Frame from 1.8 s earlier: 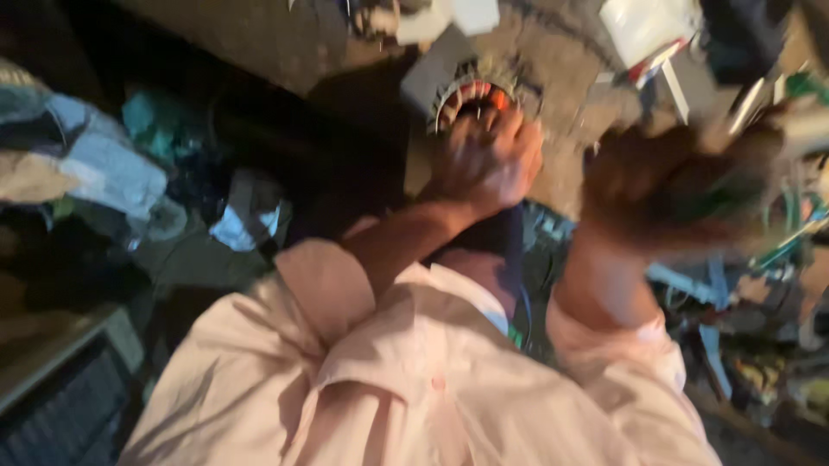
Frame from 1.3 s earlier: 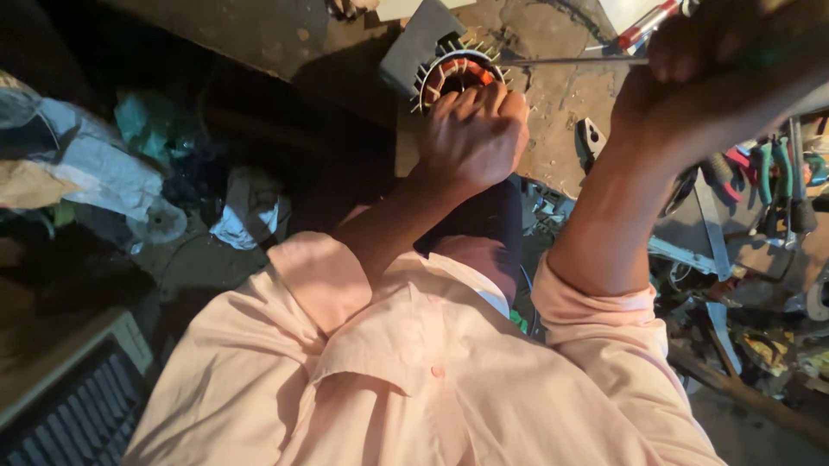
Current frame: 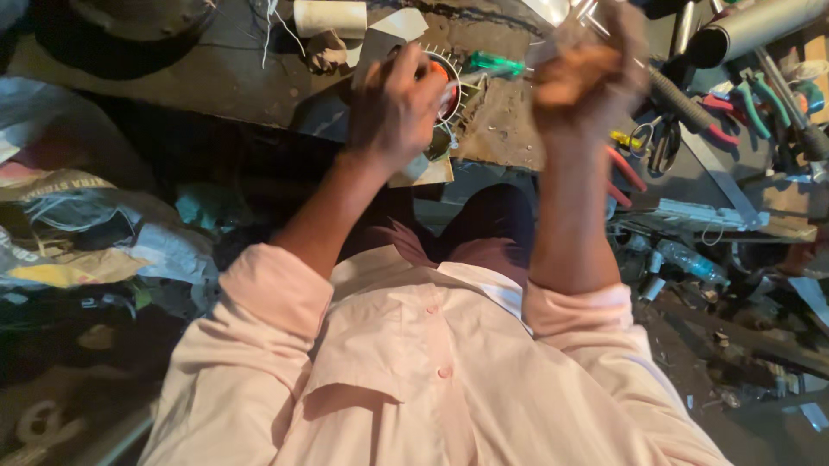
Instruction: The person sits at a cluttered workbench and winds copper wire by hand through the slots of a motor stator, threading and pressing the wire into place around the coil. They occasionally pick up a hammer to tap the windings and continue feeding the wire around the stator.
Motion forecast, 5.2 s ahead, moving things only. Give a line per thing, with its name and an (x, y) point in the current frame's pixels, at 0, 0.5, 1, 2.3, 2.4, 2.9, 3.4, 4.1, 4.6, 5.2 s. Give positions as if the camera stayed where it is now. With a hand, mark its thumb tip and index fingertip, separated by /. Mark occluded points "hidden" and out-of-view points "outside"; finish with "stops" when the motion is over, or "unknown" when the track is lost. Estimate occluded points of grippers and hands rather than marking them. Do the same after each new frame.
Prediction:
white binding string: (474, 93) (572, 200) (494, 204) (463, 160) (472, 183) (472, 196) (476, 175) (475, 179) (478, 191) (485, 183)
left hand: (444, 92)/(433, 93) (432, 142)/(433, 129) (433, 132)/(431, 125) (442, 123)/(436, 125) (443, 124)/(437, 127) (437, 125)/(436, 123) (436, 135)/(434, 128) (438, 135)/(434, 129) (438, 134)/(432, 133) (439, 131)/(430, 135)
right hand: (626, 29)/(600, 14) outside/(815, 255) (591, 178)/(584, 181) (470, 145)/(467, 137) (478, 149)/(472, 140) (506, 127)/(497, 114) (474, 78)/(464, 62) (478, 59)/(471, 58) (470, 59)/(462, 54) (467, 55)/(469, 41)

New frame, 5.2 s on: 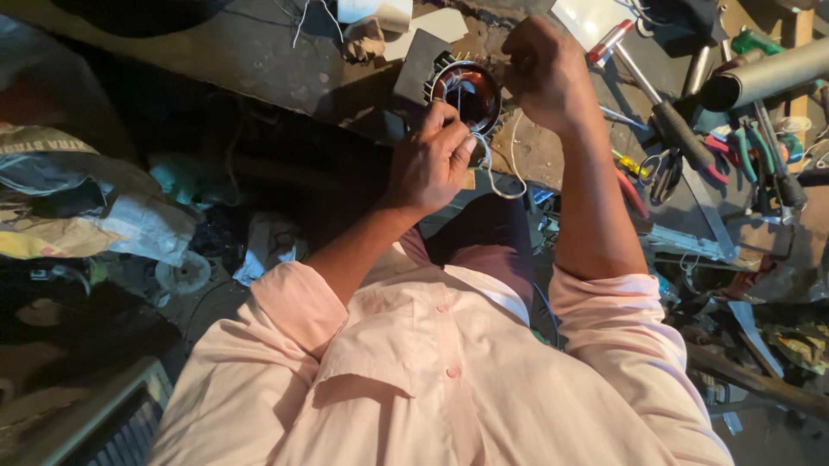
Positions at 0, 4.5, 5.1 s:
white binding string: (508, 195) (476, 112) (475, 112)
left hand: (473, 140)/(462, 142) (498, 23)/(491, 20) (496, 24)/(486, 20)
right hand: (505, 68)/(510, 54) (475, 67)/(475, 51) (460, 59)/(470, 57)

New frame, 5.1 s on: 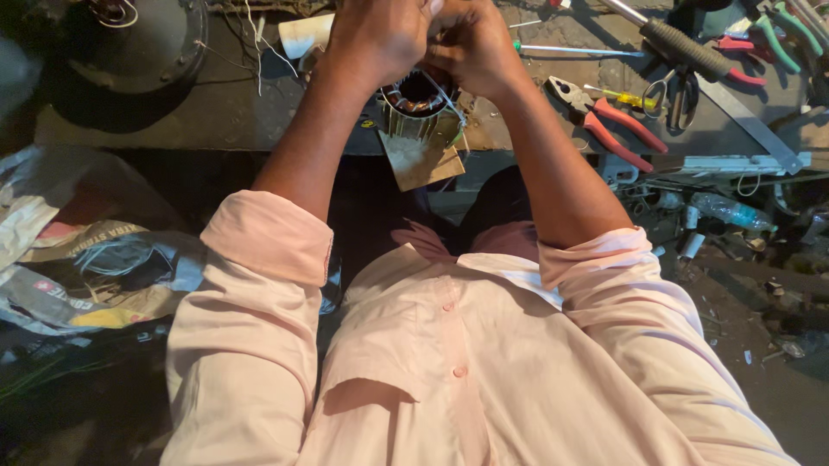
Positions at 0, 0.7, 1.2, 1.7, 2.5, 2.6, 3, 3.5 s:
white binding string: (443, 96) (434, 77) (436, 81) (439, 80) (411, 26) (416, 28) (425, 146) (429, 120)
left hand: (434, 1)/outside (401, 60)/(398, 40) (406, 60)/(408, 43) (414, 58)/(417, 52) (408, 54)/(415, 47) (410, 57)/(414, 49) (404, 61)/(412, 54) (400, 69)/(404, 62)
right hand: (411, 48)/(418, 43) (423, 56)/(437, 52) (414, 21)/(420, 18) (416, 26)/(430, 22) (429, 82)/(440, 68) (437, 83)/(445, 78) (448, 202)/(456, 205) (440, 112)/(448, 103)

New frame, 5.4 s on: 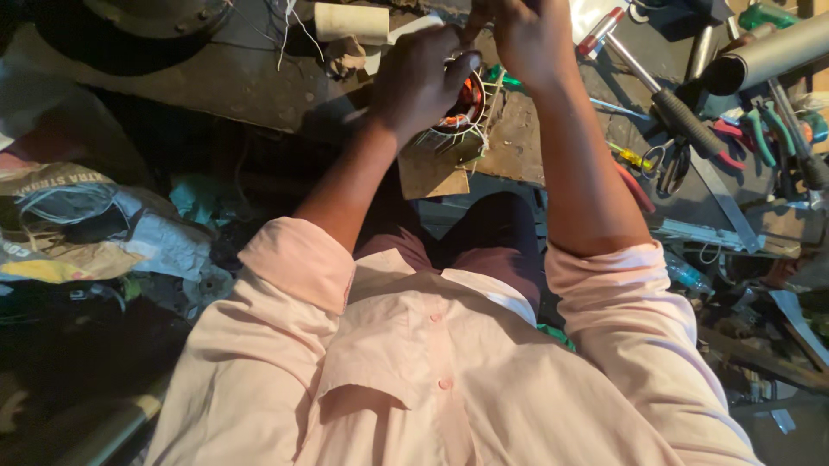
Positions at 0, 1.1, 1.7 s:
motor stator with copper windings in finned housing: (453, 106) (443, 121) (445, 122)
small hammer with red head and black grip: (653, 87) (648, 90) (521, 122)
white binding string: (484, 114) (471, 124) (471, 124)
left hand: (471, 48)/(462, 42) (463, 139)/(455, 134) (473, 148)/(465, 147)
right hand: outside (653, 97)/(653, 87) (563, 158)/(536, 121)

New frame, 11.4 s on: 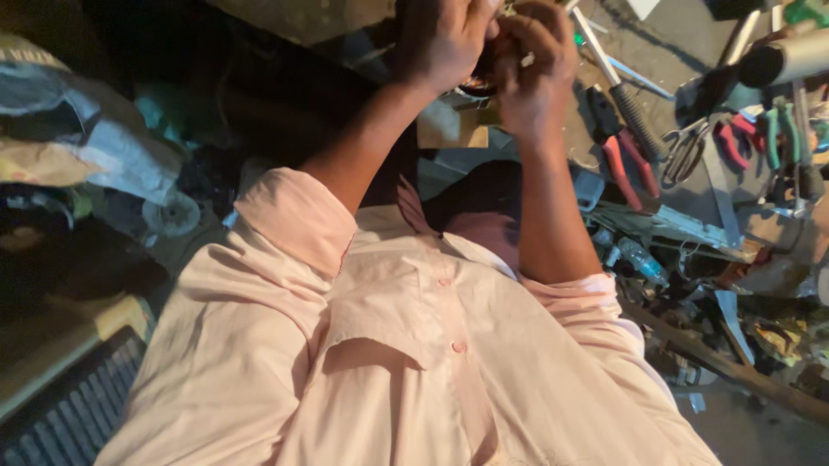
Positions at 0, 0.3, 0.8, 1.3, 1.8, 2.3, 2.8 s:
motor stator with copper windings in finned housing: (474, 67) (491, 66) (494, 60) (493, 48) stops
white binding string: hidden hidden (522, 33) (540, 49) (542, 25) (526, 29) (585, 62)
left hand: outside/(493, 0) outside (522, 19)/(512, 23) (526, 52)/(522, 41) (529, 57)/(519, 51) (533, 53)/(526, 49) (531, 61)/(520, 56)
right hand: (506, 47)/(506, 17) (511, 31)/(508, 3) (561, 19)/(547, 5) (659, 31)/outside (659, 10)/outside (569, 28)/outside (799, 77)/(802, 33)

